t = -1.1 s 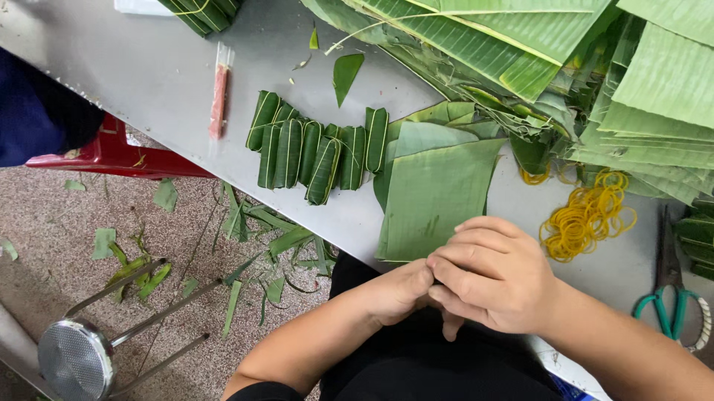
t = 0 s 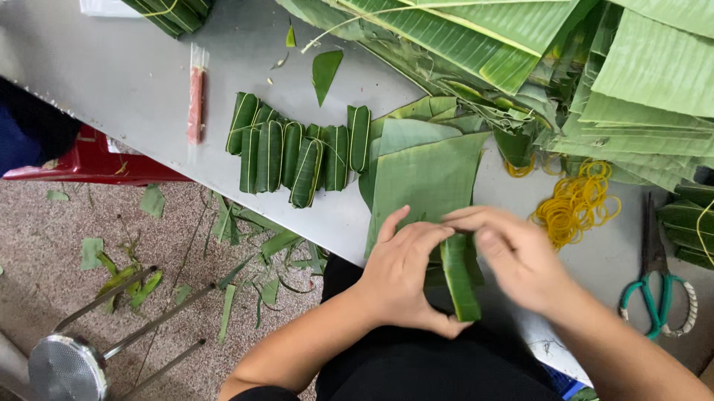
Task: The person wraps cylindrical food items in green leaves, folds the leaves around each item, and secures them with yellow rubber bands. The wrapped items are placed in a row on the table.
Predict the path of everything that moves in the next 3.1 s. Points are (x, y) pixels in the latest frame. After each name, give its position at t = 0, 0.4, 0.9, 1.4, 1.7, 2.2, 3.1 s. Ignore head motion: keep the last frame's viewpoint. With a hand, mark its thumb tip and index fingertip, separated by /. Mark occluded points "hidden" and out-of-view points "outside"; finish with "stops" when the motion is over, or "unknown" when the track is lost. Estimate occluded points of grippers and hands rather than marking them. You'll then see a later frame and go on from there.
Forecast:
green leaf-wrapped roll: (460, 276) (438, 268) (432, 284) (400, 232) (352, 220) (397, 229) (288, 158)
yellow rubber band: hidden hidden (450, 229) (397, 231) (400, 245) (393, 241) (290, 158)
left hand: (464, 321)/(445, 230) (442, 316)/(425, 217) (427, 322)/(419, 221) (407, 277)/(406, 189) (390, 254)/(328, 175) (427, 266)/(370, 186) (306, 210)/(290, 133)
right hand: (477, 230)/(469, 226) (529, 194)/(538, 193) (461, 233)/(450, 237) (415, 284)/(423, 271) (506, 274)/(451, 273) (421, 272)/(400, 242) (368, 165)/(371, 128)

